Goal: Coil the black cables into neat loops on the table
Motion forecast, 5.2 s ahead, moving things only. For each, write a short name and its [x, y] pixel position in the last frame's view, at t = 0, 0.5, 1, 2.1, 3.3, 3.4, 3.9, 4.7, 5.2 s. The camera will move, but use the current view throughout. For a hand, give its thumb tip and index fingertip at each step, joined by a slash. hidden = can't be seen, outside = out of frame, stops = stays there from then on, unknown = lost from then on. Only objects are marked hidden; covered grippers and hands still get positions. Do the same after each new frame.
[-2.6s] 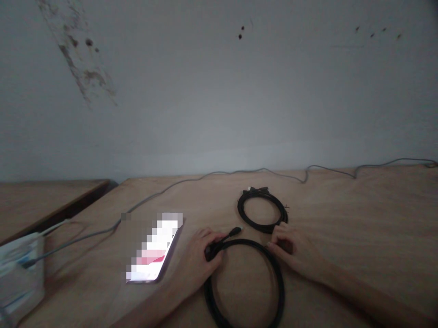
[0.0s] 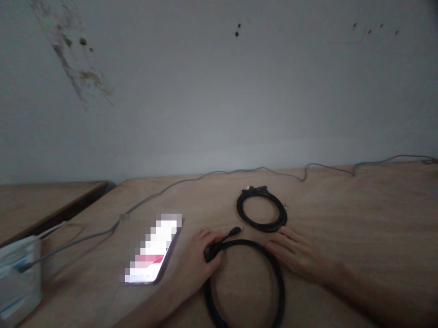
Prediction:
coiled black cable: [244, 284] [245, 284] [244, 286] [244, 282] [246, 278] [247, 277] [246, 280] [237, 259] [238, 260]
thin black twist tie: [265, 244] [267, 246] [269, 247] [275, 232] [279, 248] stops
thin black twist tie: hidden hidden hidden hidden hidden hidden [230, 307] [250, 281] [255, 280]
left hand: [222, 253]/[229, 240] [222, 252]/[229, 239] [222, 253]/[230, 238] [221, 252]/[229, 239] [227, 239]/[231, 234] [227, 238]/[231, 234] [226, 241]/[229, 233] [211, 244]/[205, 247] [224, 248]/[231, 237]
right hand: [277, 251]/[264, 247] [272, 244]/[269, 249] [269, 243]/[273, 252] [276, 228]/[276, 234] [284, 231]/[281, 237] [282, 234]/[276, 237] [275, 248]/[266, 248] [279, 232]/[279, 241] [273, 245]/[269, 245]

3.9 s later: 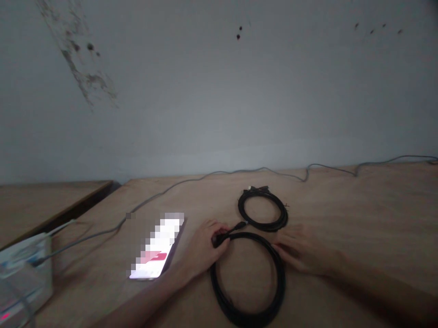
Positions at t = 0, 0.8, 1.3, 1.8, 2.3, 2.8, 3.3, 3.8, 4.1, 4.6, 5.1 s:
coiled black cable: [247, 278] [238, 257] [239, 258] [239, 257] [239, 256] [238, 257] [236, 260] stops
thin black twist tie: [231, 303] [251, 278] [255, 277] [256, 274] [256, 271] [259, 270] [259, 267] [259, 260] [259, 251] [261, 250] [262, 249]
left hand: [228, 240]/[231, 232] [213, 243]/[207, 245] [225, 246]/[232, 236] [226, 242]/[225, 237] [228, 247]/[227, 236] [227, 246]/[227, 235] [225, 239]/[221, 241] [224, 242]/[228, 236] [220, 235]/[221, 238] [220, 240]/[224, 235] [221, 241]/[224, 235]
right hand: [275, 247]/[266, 247] [280, 232]/[280, 240] [273, 244]/[269, 244] [268, 250]/[268, 259] [308, 275]/[301, 277] [263, 258]/[259, 259] [261, 268]/[261, 273] [261, 261]/[262, 265] [262, 251]/[261, 253] [270, 254]/[253, 250] [265, 254]/[259, 254]

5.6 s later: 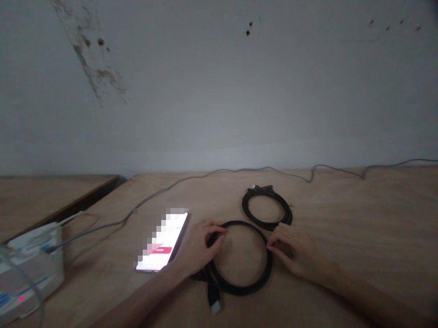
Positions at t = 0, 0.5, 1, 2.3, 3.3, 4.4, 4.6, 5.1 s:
thin black twist tie: [268, 246] [268, 243] [266, 238] [270, 236] [267, 236] [279, 222] [277, 226] [280, 246]
right hand: [272, 245]/[271, 248] [272, 248]/[269, 248] [271, 239]/[267, 244] [274, 237]/[279, 244] [275, 242]/[268, 240] [288, 223]/[279, 226] [285, 227]/[278, 228] [293, 253]/[293, 254]

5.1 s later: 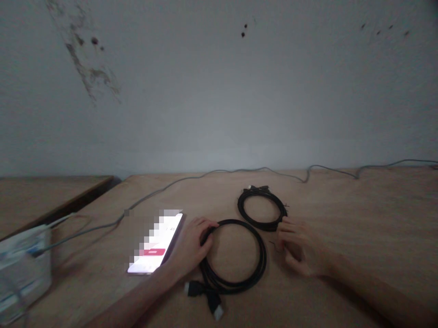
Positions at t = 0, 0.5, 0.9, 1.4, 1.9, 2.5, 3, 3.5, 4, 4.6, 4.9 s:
coiled black cable: [233, 256] [233, 256] [234, 257] [234, 257] [230, 257] [221, 249] [218, 239] [217, 230] [217, 220] [214, 216] [213, 216]
coiled black cable: [262, 209] [262, 209] [262, 209] [262, 209] [262, 209] [262, 209] [262, 209] [263, 208] [265, 207] [264, 211] [256, 230]
left hand: [211, 235]/[220, 228] [210, 234]/[216, 228] [213, 232]/[217, 227] [209, 246]/[207, 239] [213, 229]/[219, 220] [230, 285]/[236, 272] [232, 269]/[237, 258] [224, 257]/[224, 249] [212, 246]/[222, 240] [206, 236]/[216, 235] [209, 230]/[215, 228]
right hand: [288, 254]/[287, 255] [275, 253]/[258, 251] [270, 250]/[256, 249] [281, 237]/[265, 232] [281, 232]/[270, 232] [277, 235]/[265, 228] [275, 231]/[265, 222] [272, 228]/[269, 226] [278, 220]/[275, 221] [284, 228]/[272, 230] [280, 249]/[266, 248]

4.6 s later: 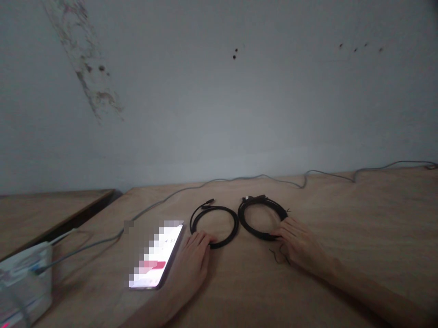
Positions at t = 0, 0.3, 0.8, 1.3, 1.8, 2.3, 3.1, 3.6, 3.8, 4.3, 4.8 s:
coiled black cable: [263, 219] [255, 239] [257, 240] [256, 230] [243, 255] [245, 262] [249, 288] [249, 291] stops
left hand: [207, 246]/[216, 245] [210, 240]/[216, 238] [220, 247]/[226, 238] [218, 243]/[222, 237] [206, 231]/[211, 228] [222, 253]/[209, 257] [219, 255]/[216, 253] [221, 259]/[222, 242] [221, 261]/[219, 253] [222, 262]/[218, 258] [221, 261]/[218, 259]
right hand: [283, 235]/[272, 238] [280, 257]/[266, 257] [276, 264]/[268, 253] [274, 251]/[266, 254] [283, 268]/[268, 271] [270, 242]/[269, 235] [272, 243]/[276, 246] [288, 244]/[276, 244] [288, 241]/[277, 243] [284, 257]/[282, 257] [274, 252]/[263, 246]

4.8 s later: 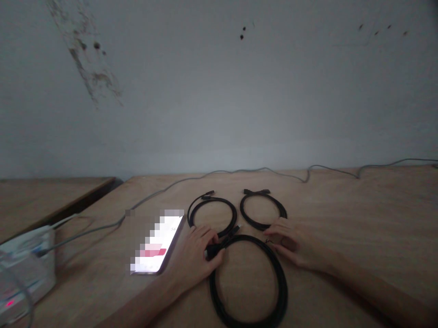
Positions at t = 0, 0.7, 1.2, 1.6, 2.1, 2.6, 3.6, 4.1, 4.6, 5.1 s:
right hand: [274, 244]/[263, 237] [271, 240]/[265, 243] [270, 240]/[267, 240] [269, 241]/[263, 242] [268, 246]/[262, 250] [273, 247]/[260, 245] [272, 237]/[275, 244] [270, 237]/[279, 248] [274, 242]/[264, 242] [273, 239]/[274, 243]

